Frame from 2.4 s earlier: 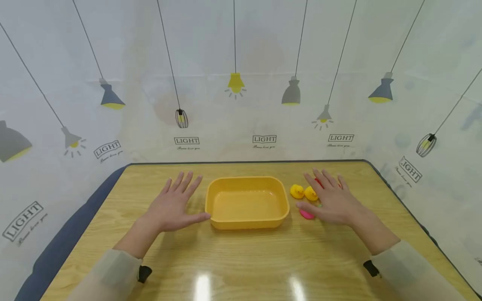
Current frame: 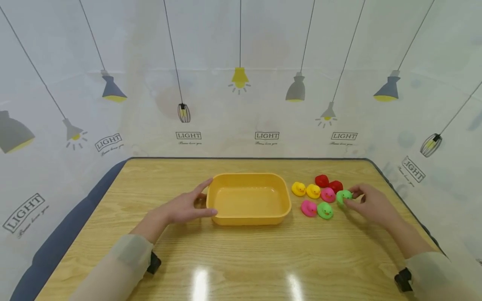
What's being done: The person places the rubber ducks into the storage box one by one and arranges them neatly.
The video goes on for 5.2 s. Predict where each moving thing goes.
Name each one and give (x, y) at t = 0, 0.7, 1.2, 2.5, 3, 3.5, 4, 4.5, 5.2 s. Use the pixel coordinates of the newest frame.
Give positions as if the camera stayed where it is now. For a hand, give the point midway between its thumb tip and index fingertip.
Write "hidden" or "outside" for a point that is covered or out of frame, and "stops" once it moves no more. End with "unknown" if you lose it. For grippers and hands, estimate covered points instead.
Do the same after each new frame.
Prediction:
green rubber duck: (343, 197) (311, 188) (276, 184) (229, 190) (225, 193) stops
right hand: (339, 195) (309, 186) (277, 183) (230, 188) (229, 192) stops

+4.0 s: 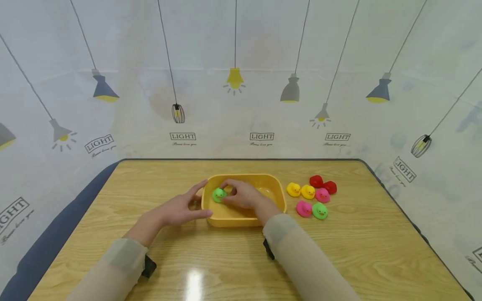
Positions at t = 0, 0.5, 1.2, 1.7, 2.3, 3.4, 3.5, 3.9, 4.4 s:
right hand: (222, 194) (222, 194) (222, 193) (225, 192) (249, 187) (319, 201) (320, 202) (319, 203) (319, 206)

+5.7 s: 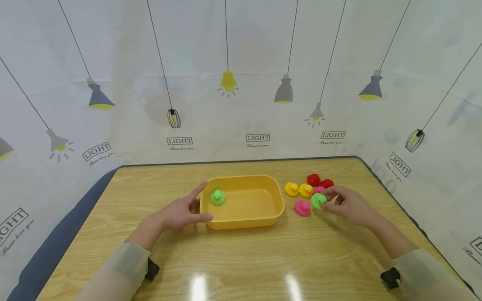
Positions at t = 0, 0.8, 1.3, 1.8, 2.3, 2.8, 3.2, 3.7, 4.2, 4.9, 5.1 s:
green rubber duck: (319, 201) (269, 188) (241, 190) (232, 197) stops
right hand: (317, 200) (270, 188) (242, 189) (235, 195) (234, 195) (233, 194) (233, 194) (235, 195) (244, 191) (281, 192) (293, 196)

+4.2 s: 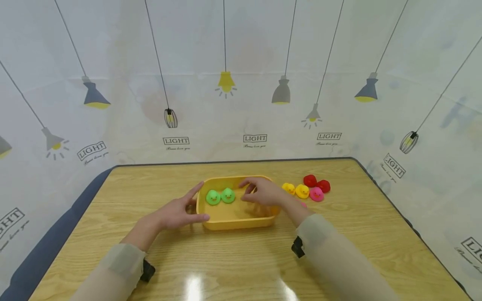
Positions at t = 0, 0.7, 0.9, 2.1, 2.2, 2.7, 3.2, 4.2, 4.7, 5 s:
pink rubber duck: (304, 206) (304, 206) (304, 206) (304, 206) (304, 206) (299, 208) (298, 209) (298, 206) (288, 192) (274, 187)
right hand: (241, 191) (278, 192) (289, 196) (303, 205) (302, 205) (299, 206) (300, 208) (299, 204) (289, 192) (275, 188)

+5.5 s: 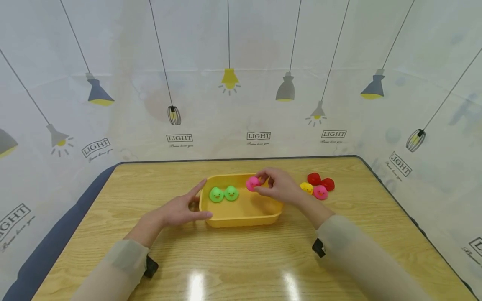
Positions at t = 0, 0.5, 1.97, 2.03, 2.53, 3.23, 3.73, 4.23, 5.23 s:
pink rubber duck: (253, 184) (244, 184) (246, 193) stops
right hand: (255, 183) (246, 183) (246, 192) (246, 192) (245, 192) (245, 192) (246, 185) (270, 181) (321, 193)

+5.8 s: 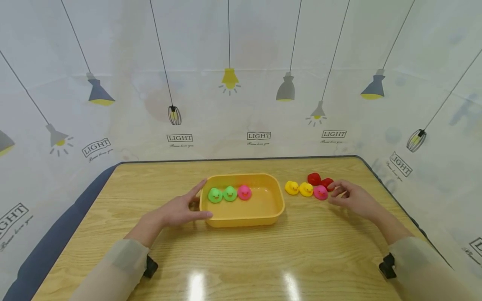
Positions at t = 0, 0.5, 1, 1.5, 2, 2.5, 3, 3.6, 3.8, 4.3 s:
pink rubber duck: (320, 192) (320, 192) (320, 193) (321, 196) (311, 193) (286, 182) (269, 183) (259, 188) (260, 190) (259, 192)
right hand: (324, 192) (318, 190) (317, 191) (318, 194) (309, 192) (286, 182) (267, 182) (260, 185) (260, 187) (259, 190)

